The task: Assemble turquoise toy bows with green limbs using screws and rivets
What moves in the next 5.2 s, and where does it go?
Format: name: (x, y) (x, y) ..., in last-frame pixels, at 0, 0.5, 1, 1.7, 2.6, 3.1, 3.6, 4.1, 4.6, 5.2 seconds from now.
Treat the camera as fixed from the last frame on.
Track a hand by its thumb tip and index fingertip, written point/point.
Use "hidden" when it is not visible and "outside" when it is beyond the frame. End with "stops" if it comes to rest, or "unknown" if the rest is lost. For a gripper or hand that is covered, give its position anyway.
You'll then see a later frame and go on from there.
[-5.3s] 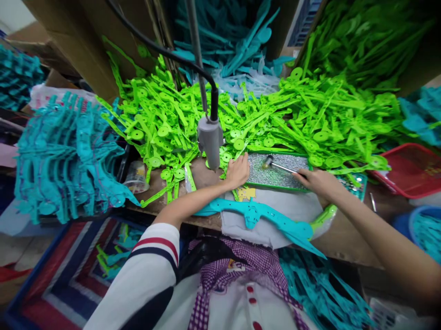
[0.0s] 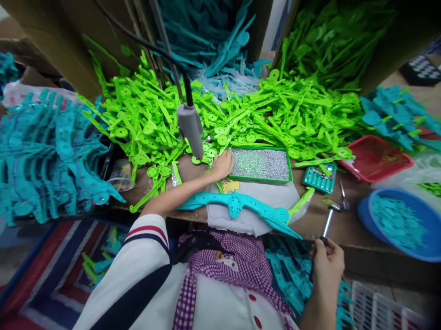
small metal hammer: (324, 236) (321, 220) (330, 213) (328, 223) stops
green screw tray: (260, 165) (260, 165) (260, 165) (268, 160) (273, 158) (264, 165) stops
grey electric screwdriver: (191, 129) (191, 129) (191, 129) (191, 129) (191, 129) (191, 129) (191, 129) (191, 129) (191, 129) (247, 135)
turquoise toy bow with green limbs: (236, 204) (236, 204) (236, 204) (236, 204) (236, 204) (236, 204) (236, 204) (239, 204) (241, 204) (245, 203)
left hand: (233, 159)/(231, 149) (247, 152)/(247, 139) (243, 155)/(243, 141) (244, 156)/(243, 151) (257, 150)/(256, 146) (235, 167)/(237, 162) (232, 167)/(234, 160) (171, 202)/(171, 197) (186, 207)/(188, 204) (185, 206)/(187, 205)
right hand: (320, 241)/(324, 238) (329, 228)/(327, 224) (310, 200)/(304, 195) (294, 177)/(289, 180) (293, 178)/(288, 182) (293, 178)/(289, 182) (294, 177)/(292, 182) (215, 214)/(209, 203) (216, 177)/(216, 155) (235, 139)/(237, 142)

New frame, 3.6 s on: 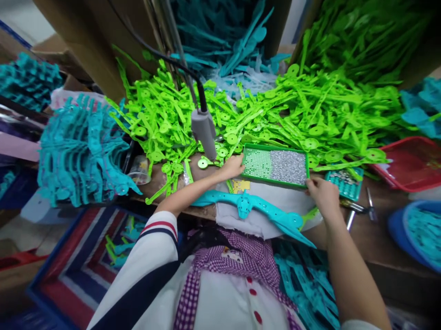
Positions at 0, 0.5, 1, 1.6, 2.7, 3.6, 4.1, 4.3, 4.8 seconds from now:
grey electric screwdriver: (205, 133) (205, 133) (205, 133) (252, 135) (259, 146) (261, 143) (189, 175) (182, 183) (179, 186)
turquoise toy bow with green limbs: (244, 204) (247, 204) (250, 203) (254, 203) (253, 205) (253, 203) (253, 199) (247, 197) (245, 198)
left hand: (242, 166)/(244, 159) (181, 197)/(181, 192) (195, 203)/(197, 199) (194, 201)/(196, 201) (195, 199)/(194, 200) (195, 200)/(195, 199) (197, 200)/(198, 198) stops
right hand: (309, 180)/(306, 185) (222, 212)/(217, 200) (224, 175)/(225, 154) (245, 138)/(248, 141) (250, 147)/(247, 149) (255, 143)/(254, 146) (187, 183)/(188, 179) (176, 191)/(180, 185) (170, 196)/(180, 191)

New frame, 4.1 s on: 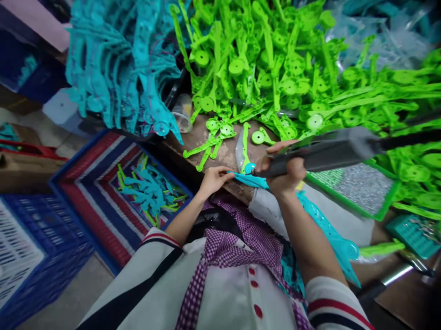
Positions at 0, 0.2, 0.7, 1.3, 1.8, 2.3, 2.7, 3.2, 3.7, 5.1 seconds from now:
grey electric screwdriver: (320, 153) (274, 159) (255, 161) outside (437, 160) (439, 161) (429, 161) (401, 181) (313, 167) outside
turquoise toy bow with green limbs: (298, 200) (290, 197) (286, 198) (296, 206) stops
left hand: (235, 174)/(234, 171) (236, 174)/(236, 172) (236, 174)/(236, 174) (234, 173)/(233, 169) (238, 171)/(230, 170) (238, 172)/(230, 171) (238, 171)/(229, 171) (253, 192)/(264, 171) (257, 188)/(263, 174) (274, 192)/(275, 182)
right hand: (296, 161)/(274, 152) (257, 162)/(248, 154) (237, 163)/(240, 160) outside/(404, 146) (416, 155)/(380, 153) (415, 155)/(381, 154) (409, 155)/(382, 154) (377, 188)/(329, 162) (279, 171)/(275, 164) outside/(394, 144)

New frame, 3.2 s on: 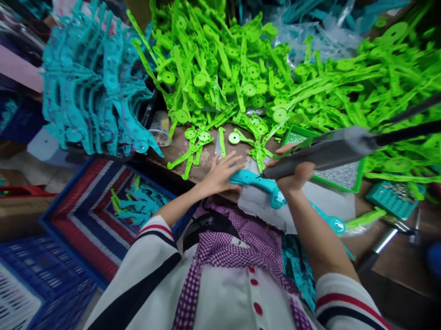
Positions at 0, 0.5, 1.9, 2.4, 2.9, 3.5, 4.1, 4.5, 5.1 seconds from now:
grey electric screwdriver: (320, 153) (271, 155) (386, 116) (324, 159) (300, 160) (362, 111) (344, 118) (416, 160) (428, 205)
left hand: (238, 189)/(244, 168) (242, 185)/(245, 171) (257, 186)/(257, 176) (257, 185)/(257, 178) (257, 185)/(256, 178) (258, 186)/(258, 178) (259, 186)/(257, 178) (261, 191)/(266, 182) (263, 192)/(265, 183)
right hand: (314, 163)/(286, 149) (247, 165)/(247, 160) (376, 122)/(337, 123) (306, 169)/(282, 158) (281, 170)/(271, 162) (350, 121)/(327, 123) (332, 118)/(316, 121) (427, 160)/(357, 146) (408, 210)/(354, 185)

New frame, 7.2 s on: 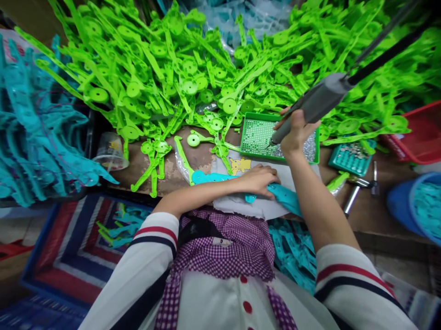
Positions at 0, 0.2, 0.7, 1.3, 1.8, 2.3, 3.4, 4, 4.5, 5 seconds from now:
grey electric screwdriver: (311, 105) (313, 106) (359, 91) (412, 155) (376, 159) outside outside (404, 190) outside outside
left hand: (276, 197)/(279, 186) (276, 196)/(278, 186) (274, 196)/(278, 186) (282, 190)/(284, 178) (279, 184)/(278, 182) (275, 200)/(282, 185) (301, 199)/(300, 199) (293, 213)/(303, 192) (291, 213)/(302, 193) (301, 229)/(310, 203)
right hand: (296, 110)/(282, 111) (297, 109)/(284, 112) (343, 100)/(316, 101) (381, 164)/(336, 151) (349, 167)/(322, 156) (415, 209)/(375, 190) (412, 196)/(370, 173) (372, 189)/(348, 183) unknown

